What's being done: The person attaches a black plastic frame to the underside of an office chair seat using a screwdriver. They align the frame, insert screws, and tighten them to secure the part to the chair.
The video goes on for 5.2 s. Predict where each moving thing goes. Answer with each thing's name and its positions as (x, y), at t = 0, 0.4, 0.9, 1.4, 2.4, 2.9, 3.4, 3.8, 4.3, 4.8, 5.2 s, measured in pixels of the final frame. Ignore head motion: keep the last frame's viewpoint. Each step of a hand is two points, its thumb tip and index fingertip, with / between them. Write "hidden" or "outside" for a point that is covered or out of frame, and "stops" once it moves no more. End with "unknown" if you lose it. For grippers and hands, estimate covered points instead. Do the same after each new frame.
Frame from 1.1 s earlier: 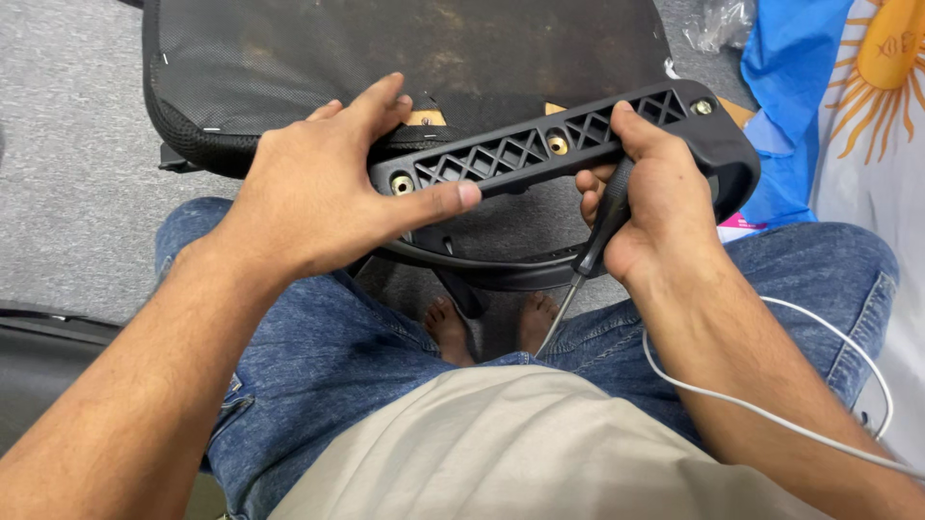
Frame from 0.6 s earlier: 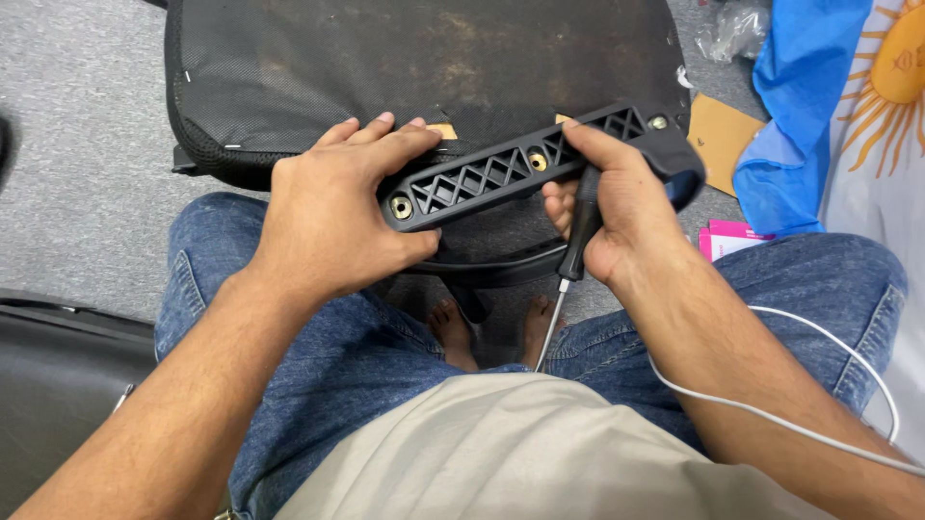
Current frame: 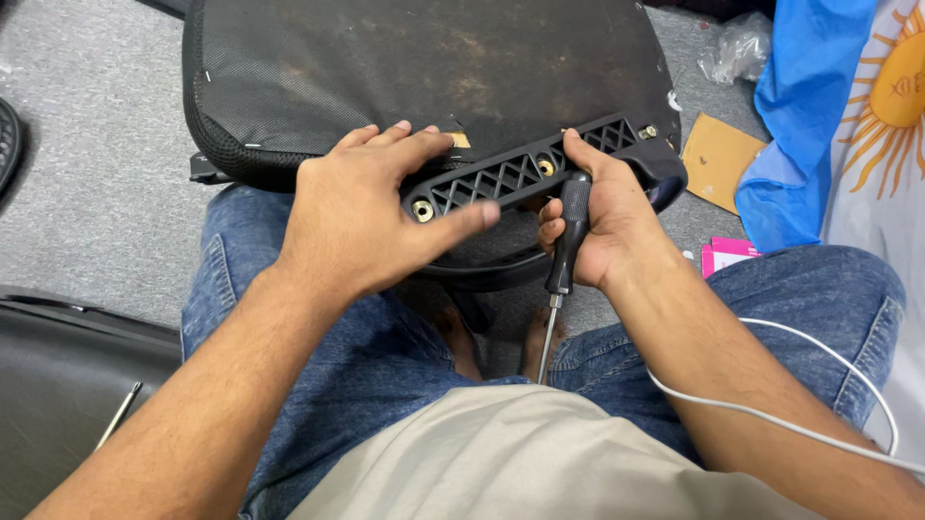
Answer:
black plastic armrest frame: (541, 173) (532, 175) (568, 164) (578, 222) (587, 165) (593, 141) (577, 159) (592, 157) (564, 157) (526, 173) (510, 185)
black-handled screwdriver: (562, 272) (562, 277) (589, 257) (614, 296) (611, 284) (590, 265) (589, 287) (570, 313) (547, 313) (515, 337) (575, 311)
black office chair seat: (431, 66) (448, 61) (454, 63) (431, 117) (458, 78) (467, 67) (452, 76) (456, 74) (447, 69) (450, 62) (442, 66)
left hand: (477, 210)/(438, 134) (263, 17)/(206, 34) (260, 38)/(239, 56) (259, 172)/(241, 170) (417, 119)/(415, 88) (495, 130)/(491, 128) (533, 255)/(510, 146) (502, 99)/(502, 118) (524, 118)/(514, 118) (490, 65)/(512, 89) (539, 168)/(503, 111)
right hand: (571, 127)/(553, 168) (567, 128)/(552, 167) (607, 108)/(590, 144) (609, 168)/(595, 194) (602, 164)/(592, 176) (612, 128)/(601, 147) (585, 156)/(581, 185) (540, 186)/(534, 216) (511, 178)/(510, 220) (449, 209)/(440, 263) (428, 213)/(415, 254)

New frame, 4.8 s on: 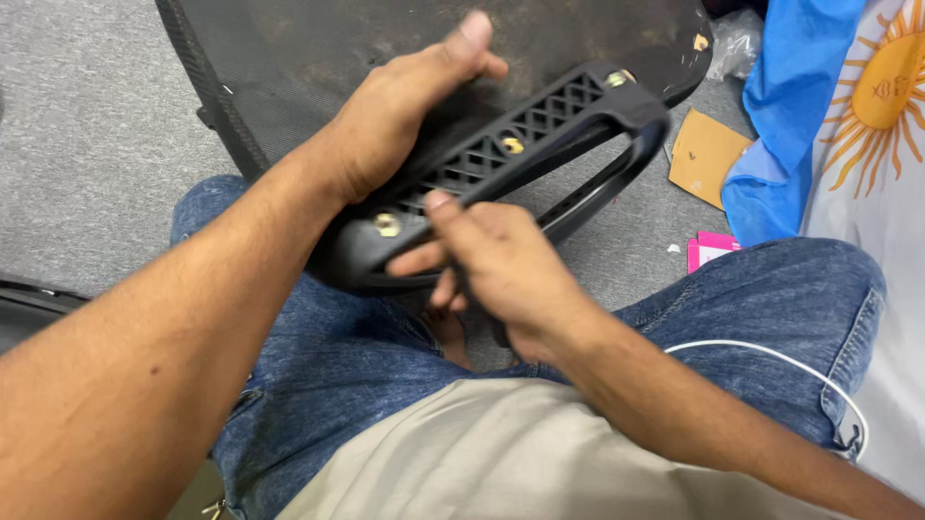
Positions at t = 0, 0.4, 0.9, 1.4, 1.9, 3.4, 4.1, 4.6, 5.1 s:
black plastic armrest frame: (509, 159) (492, 172) (486, 161) (488, 166) (506, 160) (511, 167) (513, 172) (515, 174) (518, 180)
black-handled screwdriver: (499, 329) (559, 302) (636, 267) (676, 228) (711, 194) (692, 196) (713, 199) stops
black office chair seat: (426, 40) (420, 45) (407, 50) (417, 56) (428, 55) (433, 67) (430, 71) (423, 70) (417, 73)
left hand: (468, 43)/(494, 72) (522, 154)/(485, 96) (477, 177)/(463, 128) (479, 180)/(472, 131) (501, 169)/(488, 123) (507, 188)/(499, 133) (512, 190)/(478, 140) (513, 188)/(483, 134) (513, 200)/(485, 144)
right hand: (429, 197)/(421, 254) (407, 202)/(395, 245) (559, 149)/(568, 170) (607, 92)/(619, 78) (612, 97)/(629, 80) (665, 87)/(684, 79) (662, 87)/(691, 76) (634, 103)/(648, 83) (632, 102)/(647, 101)

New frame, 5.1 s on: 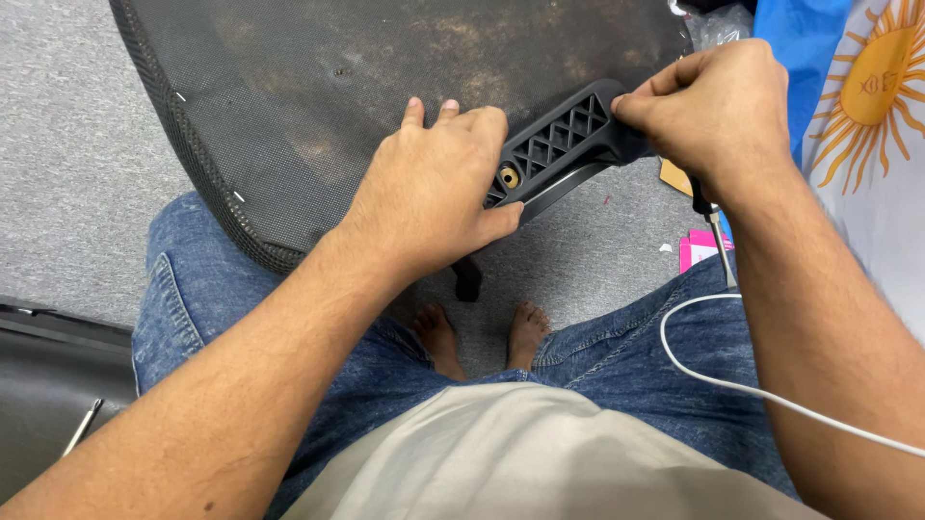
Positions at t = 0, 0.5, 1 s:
black plastic armrest frame: (512, 185) (515, 188) (502, 217)
black-handled screwdriver: (707, 205) (698, 203) (686, 229)
left hand: (507, 206)/(477, 150) (512, 212)/(480, 153) (499, 241)/(475, 190)
right hand: (627, 103)/(642, 101) (675, 71)/(689, 89) (647, 117)/(655, 128)

